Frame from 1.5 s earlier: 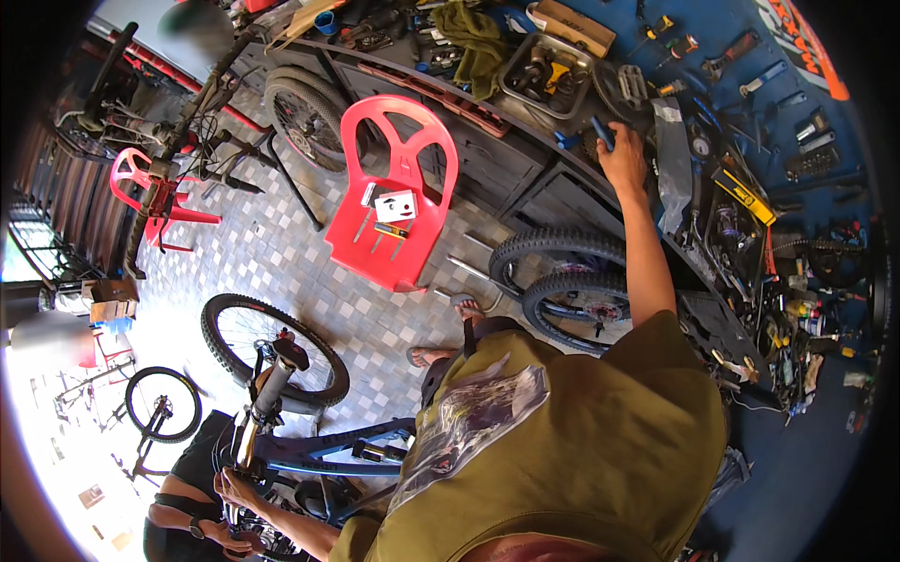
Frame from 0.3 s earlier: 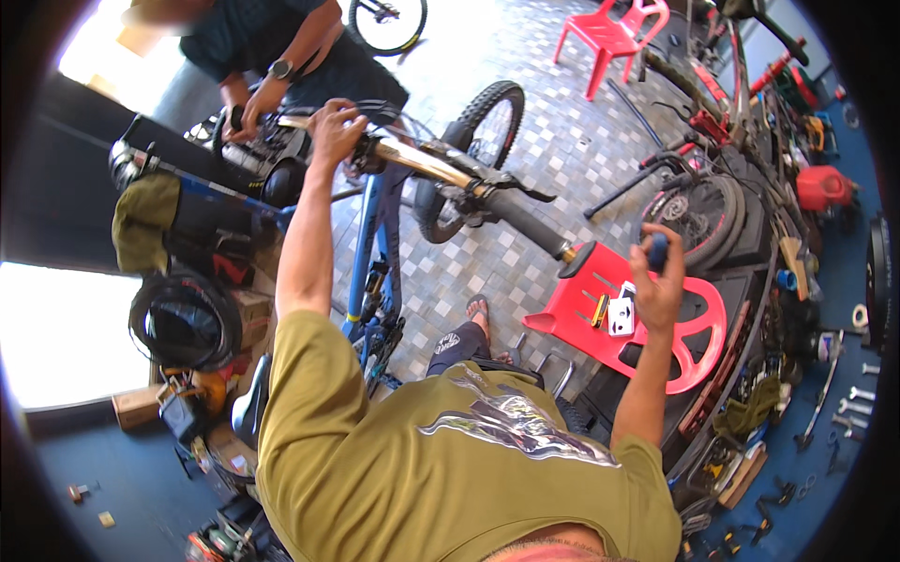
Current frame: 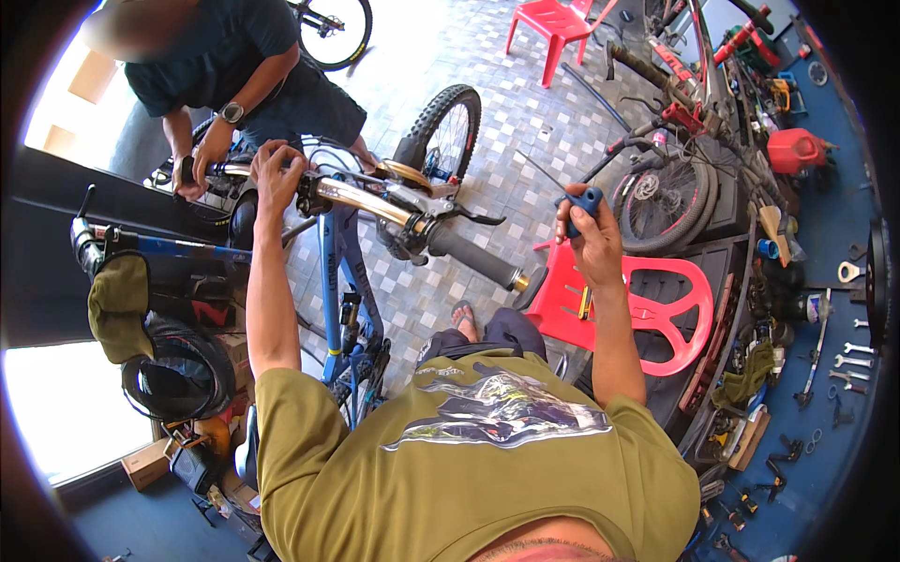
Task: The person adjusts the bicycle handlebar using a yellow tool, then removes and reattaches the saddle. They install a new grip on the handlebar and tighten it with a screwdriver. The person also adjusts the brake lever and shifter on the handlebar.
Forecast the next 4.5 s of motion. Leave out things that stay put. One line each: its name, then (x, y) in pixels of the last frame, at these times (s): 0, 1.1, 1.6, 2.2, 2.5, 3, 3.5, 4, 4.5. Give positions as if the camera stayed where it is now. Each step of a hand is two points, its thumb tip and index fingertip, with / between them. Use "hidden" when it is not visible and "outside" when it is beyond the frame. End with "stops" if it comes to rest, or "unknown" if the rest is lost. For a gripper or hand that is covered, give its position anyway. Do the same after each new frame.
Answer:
blue mountain bike with gold handlebar: (340, 239) (339, 233) (344, 232) (343, 204) (360, 218) (368, 200) (334, 156) (297, 163) (279, 152)
dark blue T-handle hex key: (582, 205) (379, 54) (483, 84) (428, 34) (451, 25) (412, 26) (344, 56) (262, 86) (256, 118)
left hand: (299, 161)/(299, 157) (265, 187)/(223, 207) (278, 188)/(242, 204) (279, 197)/(240, 212) (293, 229)/(269, 238) (294, 207)/(280, 223) (292, 157)/(297, 182) (317, 134)/(322, 156) (318, 125)/(322, 143)
right hand: (576, 211)/(570, 190) (371, 61)/(369, 52) (482, 90)/(477, 83) (433, 40)/(422, 37) (458, 25)/(446, 28) (420, 25)/(408, 30) (353, 53)/(344, 61) (269, 88)/(265, 94) (254, 119)/(261, 139)

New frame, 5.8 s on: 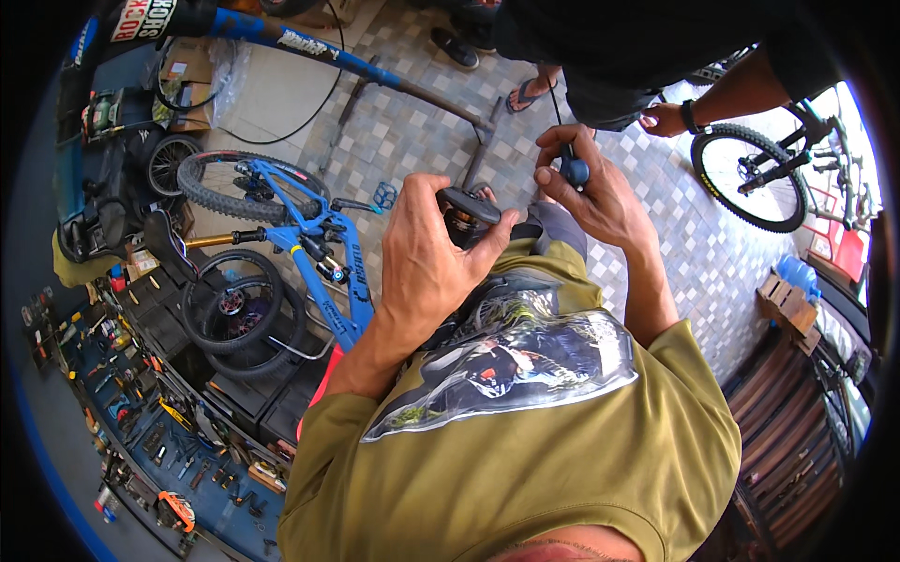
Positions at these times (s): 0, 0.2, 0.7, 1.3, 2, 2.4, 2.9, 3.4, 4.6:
blue mountain bike with gold handlebar: (335, 274) (336, 272) (355, 273) (354, 269) (352, 256) (355, 238) (355, 226) (330, 246) (356, 345)
dark blue T-handle hex key: (572, 167) (567, 164) (507, 163) (505, 171) (507, 163) (498, 172) (492, 169) (524, 104) (339, 271)
left hand: (507, 221)/(444, 180) (505, 227)/(446, 194) (504, 244)/(456, 210) (504, 242)/(454, 206) (498, 238)/(451, 207) (506, 246)/(449, 206) (506, 252)/(448, 211) (503, 276)/(394, 186) (326, 340)/(295, 344)
right hand: (537, 176)/(543, 146) (538, 196)/(536, 140) (522, 185)/(499, 139) (508, 167)/(487, 132) (528, 155)/(499, 154) (497, 160)/(478, 138) (500, 172)/(495, 151) (546, 75)/(535, 76) (350, 263)/(317, 280)

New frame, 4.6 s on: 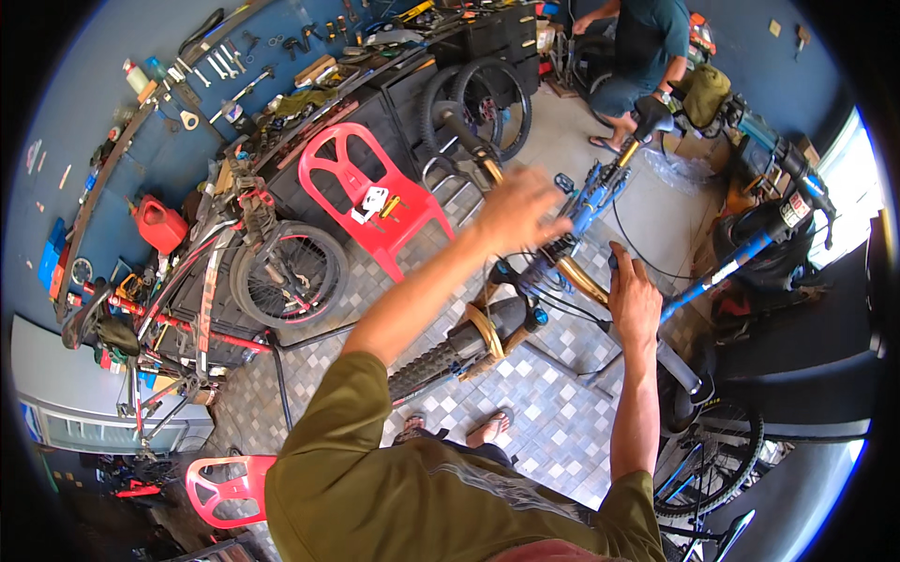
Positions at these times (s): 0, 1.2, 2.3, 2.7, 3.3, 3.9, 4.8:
blue mountain bike with gold handlebar: (555, 253) (528, 260) (521, 202) (512, 203) (534, 224) (561, 275) (483, 232)
dark blue T-handle hex key: (615, 261) (561, 184) (501, 232) (362, 60) (316, 115) (310, 123) hidden
bright blue T-handle hex key: hidden hidden hidden hidden (364, 79) (362, 81) (444, 75)
left hand: (570, 232)/(560, 200) (542, 194)/(534, 160) (480, 215)/(504, 196) (365, 56)/(365, 35) (314, 112)/(312, 109) (356, 83)/(358, 84) (420, 101)/(411, 84)
right hand: (620, 271)/(616, 244) (561, 192)/(572, 179) (507, 242)/(528, 231) (509, 224)/(516, 238) (532, 242)/(527, 273) (561, 301)/(561, 313) (486, 213)/(501, 215)

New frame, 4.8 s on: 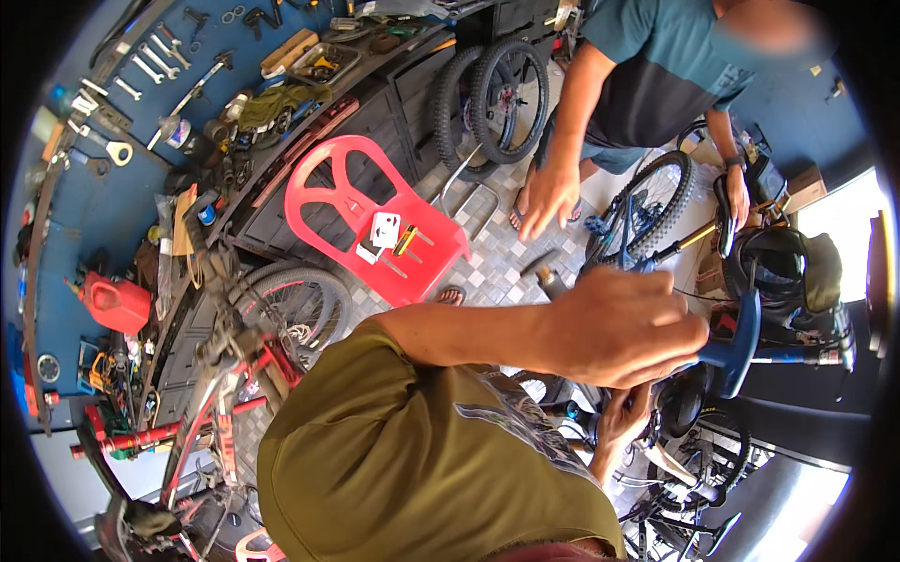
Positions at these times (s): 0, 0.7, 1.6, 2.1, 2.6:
blue mountain bike with gold handlebar: (619, 393) (638, 358) (669, 369) (651, 383) (621, 393)
bright blue T-handle hex key: (734, 348) (662, 417) (654, 400) (667, 377) outside
left hand: (683, 359)/(689, 338) (629, 425)/(646, 411) (581, 399)/(620, 365) (606, 355)/(636, 357) (604, 385)/(623, 361)
right hand: (627, 376)/(634, 369) (653, 405)/(630, 396) (636, 387)/(647, 379) (664, 365)/(663, 367) outside

